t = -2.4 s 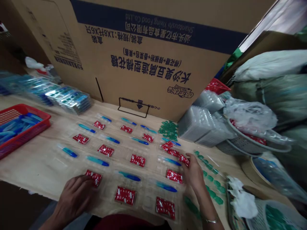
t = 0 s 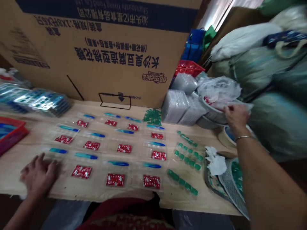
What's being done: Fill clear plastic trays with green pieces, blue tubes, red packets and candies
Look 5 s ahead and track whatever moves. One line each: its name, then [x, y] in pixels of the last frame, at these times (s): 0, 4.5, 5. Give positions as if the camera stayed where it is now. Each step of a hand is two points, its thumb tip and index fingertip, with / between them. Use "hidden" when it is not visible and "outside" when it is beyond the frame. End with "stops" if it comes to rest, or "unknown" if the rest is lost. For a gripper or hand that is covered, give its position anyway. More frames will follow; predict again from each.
metal tray of candies: [217, 182] [166, 221] [137, 197]
crumpled white cloth: [216, 162] [142, 197] [117, 177]

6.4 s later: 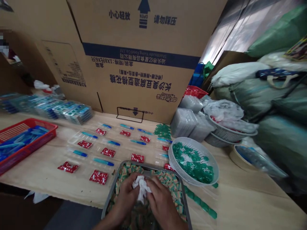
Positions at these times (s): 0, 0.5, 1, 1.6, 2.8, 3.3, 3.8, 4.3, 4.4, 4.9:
crumpled white cloth: [142, 187] [142, 175] [151, 145] [159, 125] stops
tan and green candy: hidden hidden hidden hidden hidden [136, 185] [129, 190] [134, 188] [135, 186] [150, 160]
left hand: [143, 183]/[143, 180] [143, 172]/[145, 177] [130, 164]/[132, 159] [133, 184]/[136, 186] [129, 190]/[133, 190] [137, 188]/[136, 185] [134, 195]/[132, 190] [136, 189]/[137, 187] [136, 189]/[138, 186] [137, 181]/[134, 168]
right hand: [148, 192]/[139, 180] [146, 178]/[141, 176] [157, 151]/[152, 148] [148, 190]/[143, 191] [140, 183]/[137, 185] [137, 185]/[136, 186] [139, 182]/[137, 183] [135, 187]/[138, 190] [136, 186]/[139, 189] [151, 160]/[149, 159]

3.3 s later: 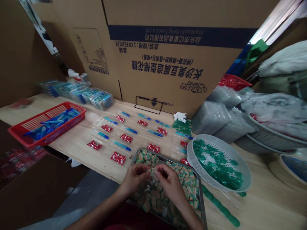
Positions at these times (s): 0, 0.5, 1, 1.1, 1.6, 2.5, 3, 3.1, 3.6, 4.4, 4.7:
tan and green candy: [153, 172] [145, 175] [150, 174] [151, 172] [166, 151] hidden hidden hidden hidden hidden hidden
tan and green candy: hidden hidden hidden hidden hidden hidden hidden hidden [156, 167] [152, 176] hidden
left hand: [153, 174]/[152, 172] [150, 180]/[148, 175] [153, 175]/[153, 174] [153, 175]/[154, 173] [153, 168]/[150, 156] [152, 158]/[154, 159] [154, 167]/[153, 164] [154, 168]/[152, 163] [157, 171]/[155, 166] [154, 178]/[155, 173] [152, 178]/[152, 168]
right hand: [154, 172]/[152, 173] [155, 169]/[152, 170] [151, 173]/[154, 177] [152, 173]/[154, 176] [167, 152]/[165, 150] [173, 147]/[170, 148] [161, 160]/[157, 160] [162, 162]/[158, 160] [156, 170]/[157, 167] [152, 179]/[152, 177] [159, 166]/[157, 168]

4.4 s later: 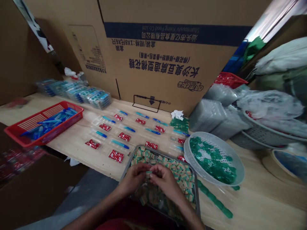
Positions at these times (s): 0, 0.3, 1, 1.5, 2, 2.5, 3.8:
tan and green candy: [149, 172] hidden hidden hidden [152, 166] [159, 167] hidden
left hand: [150, 175]/[152, 170] [149, 174]/[149, 165] [146, 171]/[146, 169] [148, 169]/[147, 166] [154, 169]/[154, 165] [158, 172]/[158, 165] [158, 155]/[158, 156]
right hand: [149, 176]/[149, 174] [156, 163]/[155, 165] [157, 159]/[155, 159] [158, 166]/[154, 166] [154, 169]/[153, 167] [163, 166]/[162, 165] [171, 166]/[168, 166]

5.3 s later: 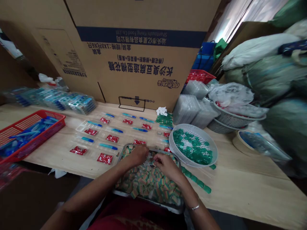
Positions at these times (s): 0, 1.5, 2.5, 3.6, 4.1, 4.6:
tan and green candy: hidden [133, 157] [127, 140] stops
left hand: [143, 156]/[147, 157] [136, 156]/[134, 149] [125, 159]/[128, 157] [126, 163]/[128, 161] [127, 165]/[126, 160] [127, 165]/[128, 160]
right hand: [155, 163]/[152, 163] [137, 157]/[133, 155] [129, 139]/[128, 139] [130, 163]/[126, 163] [137, 171]/[134, 170] [137, 170]/[134, 171]

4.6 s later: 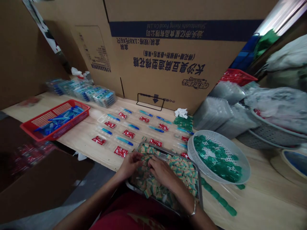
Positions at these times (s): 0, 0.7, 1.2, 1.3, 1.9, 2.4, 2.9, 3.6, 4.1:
tan and green candy: hidden [150, 164] [150, 164] [150, 165] hidden hidden [155, 161] [142, 150] [154, 121]
left hand: [143, 163]/[143, 157] [151, 167]/[152, 164] [152, 167]/[151, 163] [153, 169]/[153, 165] [152, 169]/[151, 162] [155, 166]/[153, 161] [158, 162]/[154, 159] [144, 154]/[143, 150] [138, 159]/[142, 151]
right hand: [152, 169]/[149, 170] [152, 166]/[152, 167] [153, 164]/[151, 164] [152, 166]/[149, 165] [170, 158]/[167, 158] [168, 158]/[164, 160] [158, 161]/[158, 162] [145, 153]/[142, 150] [153, 120]/[154, 121]

